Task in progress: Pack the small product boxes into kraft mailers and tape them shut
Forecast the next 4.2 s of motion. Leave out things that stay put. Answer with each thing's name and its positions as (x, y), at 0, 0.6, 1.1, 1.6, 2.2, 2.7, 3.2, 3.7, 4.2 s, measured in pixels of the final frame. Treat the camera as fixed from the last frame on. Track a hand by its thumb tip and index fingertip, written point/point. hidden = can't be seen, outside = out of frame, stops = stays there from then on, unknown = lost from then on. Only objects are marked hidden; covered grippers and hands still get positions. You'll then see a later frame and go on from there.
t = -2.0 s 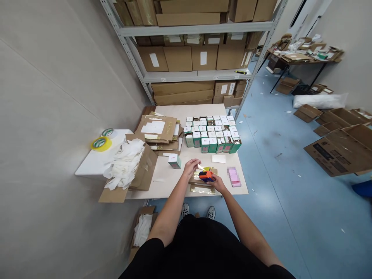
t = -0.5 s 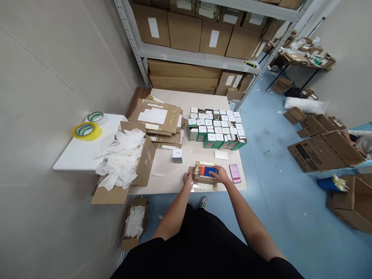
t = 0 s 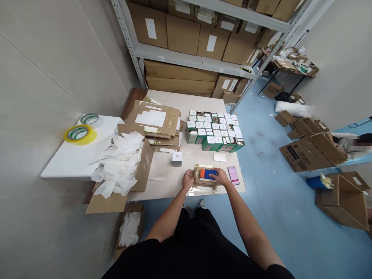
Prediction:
orange and blue tape dispenser: (208, 174) (211, 175) (232, 176) (241, 178) (237, 178) (232, 180) (231, 178) (228, 174) (226, 174)
left hand: (195, 177)/(192, 172) (201, 176)/(197, 169) (200, 178)/(197, 168) (200, 176)/(197, 168) (198, 180)/(198, 167) (198, 180)/(198, 167) (197, 180)/(198, 167) (194, 180)/(189, 166) (194, 181)/(189, 167)
right hand: (210, 174)/(211, 171) (212, 176)/(214, 174) (231, 177)/(233, 175) (240, 179)/(242, 178) (234, 179)/(237, 177) (228, 181)/(230, 181) (228, 181)/(228, 181) (224, 179)/(225, 176) (222, 177)/(222, 175)

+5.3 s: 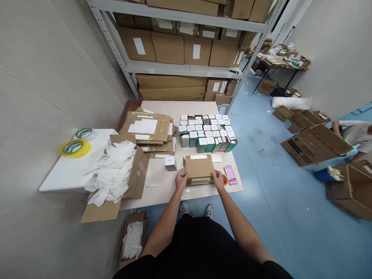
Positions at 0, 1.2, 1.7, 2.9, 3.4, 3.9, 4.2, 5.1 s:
small kraft mailer box: (199, 169) (199, 174) (201, 174) (200, 170) (197, 185) (174, 200) (154, 212) (141, 213)
left hand: (187, 172)/(182, 169) (181, 175)/(181, 168) (194, 185)/(192, 174) (196, 184)/(196, 184) (195, 202)/(197, 200) (175, 216)/(175, 215) (161, 224)/(160, 225) (152, 227)/(152, 226)

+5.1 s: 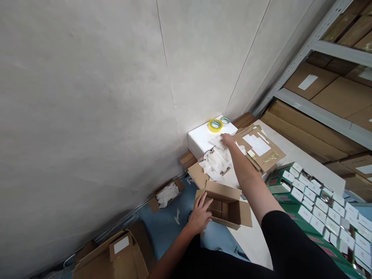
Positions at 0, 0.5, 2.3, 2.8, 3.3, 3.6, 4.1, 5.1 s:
small kraft mailer box: (222, 206) (227, 209) (284, 239) (280, 230) (280, 230) (280, 230) (274, 231) (278, 240)
green and white product box: (251, 188) (251, 188) (251, 188) (243, 185) (252, 180) (266, 203) (263, 228) (261, 232)
wad of white packing paper: (217, 141) (229, 140) (277, 232) (276, 227) (276, 227) (276, 227) hidden hidden
left hand: (212, 221)/(211, 219) (214, 220)/(214, 219) (251, 206)/(257, 203) (243, 182)/(241, 174) (255, 181)/(257, 172) (259, 189)/(260, 184) (256, 218)/(263, 208) (247, 236)/(245, 233)
right hand: (221, 141)/(220, 137) (231, 140)/(229, 136) (269, 209)/(268, 203) (252, 185)/(244, 181) (258, 189)/(254, 184) (279, 216)/(274, 210) (287, 252)/(293, 256) (280, 239)/(281, 226)

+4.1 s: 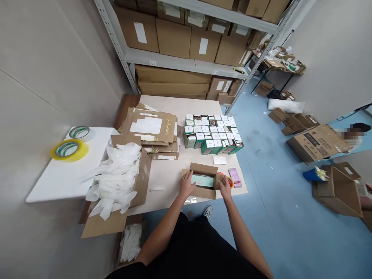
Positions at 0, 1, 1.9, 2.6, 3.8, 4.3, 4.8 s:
small kraft mailer box: (203, 181) (206, 188) (167, 218) (162, 215) (211, 177) (206, 177) (205, 176)
green and white product box: (203, 181) (203, 188) (169, 213) (165, 209) (208, 179) (205, 177) (205, 177)
wad of white packing paper: hidden hidden hidden (130, 193) (205, 174) stops
left hand: (194, 182)/(193, 170) (199, 199)/(197, 198) (171, 228)/(170, 229) (168, 223)/(166, 224) (202, 188)/(200, 188) (194, 183)/(189, 174) (195, 192)/(192, 175)
right hand: (218, 180)/(223, 174) (209, 181)/(205, 172) (140, 201)/(128, 196) (130, 197)/(126, 199) (217, 180)/(213, 176) (217, 178)/(215, 173) (221, 182)/(226, 176)

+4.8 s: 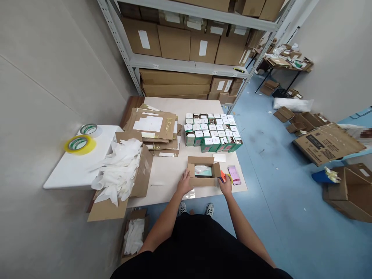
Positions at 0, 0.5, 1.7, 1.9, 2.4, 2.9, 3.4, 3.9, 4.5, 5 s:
orange and blue tape dispenser: (225, 178) (225, 178) (225, 178) (225, 178) (225, 178) (225, 178) (224, 175) (225, 170) (213, 172) (212, 173)
left hand: (193, 188)/(191, 171) (189, 187)/(190, 173) (193, 172)/(195, 159) (194, 172)/(196, 160) (194, 179)/(196, 172) (196, 180)/(194, 172) (192, 184)/(192, 171) (193, 185)/(192, 172) (196, 184)/(195, 172) (212, 165)/(211, 165)
right hand: (219, 178)/(225, 173) (209, 186)/(209, 175) (212, 175)/(217, 172) (212, 175)/(217, 171) (211, 175)/(211, 170) (220, 170)/(221, 162) (219, 181)/(220, 178) (223, 175)/(224, 171) (211, 178)/(209, 173) (210, 179)/(208, 173)

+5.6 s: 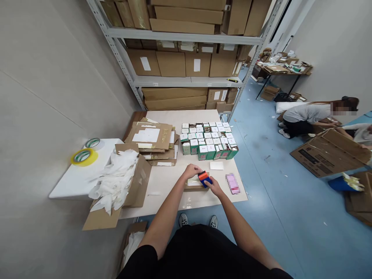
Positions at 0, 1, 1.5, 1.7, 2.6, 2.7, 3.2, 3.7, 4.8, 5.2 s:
small kraft mailer box: (196, 184) (196, 184) (196, 184) (196, 184) (196, 183) (197, 183) (198, 181) (200, 182) (178, 184) (177, 184)
orange and blue tape dispenser: (205, 179) (199, 179) (198, 179) (198, 179) (198, 180) (199, 179) (221, 178) (219, 179) (177, 181) (172, 180)
left hand: (202, 171)/(202, 172) (175, 176)/(176, 178) (179, 181)/(178, 182) (182, 180)/(183, 182) (189, 191)/(188, 176) (189, 190)/(187, 177) (188, 189)/(187, 176) (194, 185)/(191, 176) (168, 177)/(170, 173) (168, 174)/(171, 172)
right hand: (205, 181)/(205, 181) (200, 180)/(203, 178) (199, 180)/(203, 178) (199, 180)/(202, 179) (197, 179)/(202, 176) (198, 180)/(203, 175) (220, 178)/(225, 176) (219, 178)/(223, 177) (179, 178)/(186, 178) (172, 177)/(181, 175)

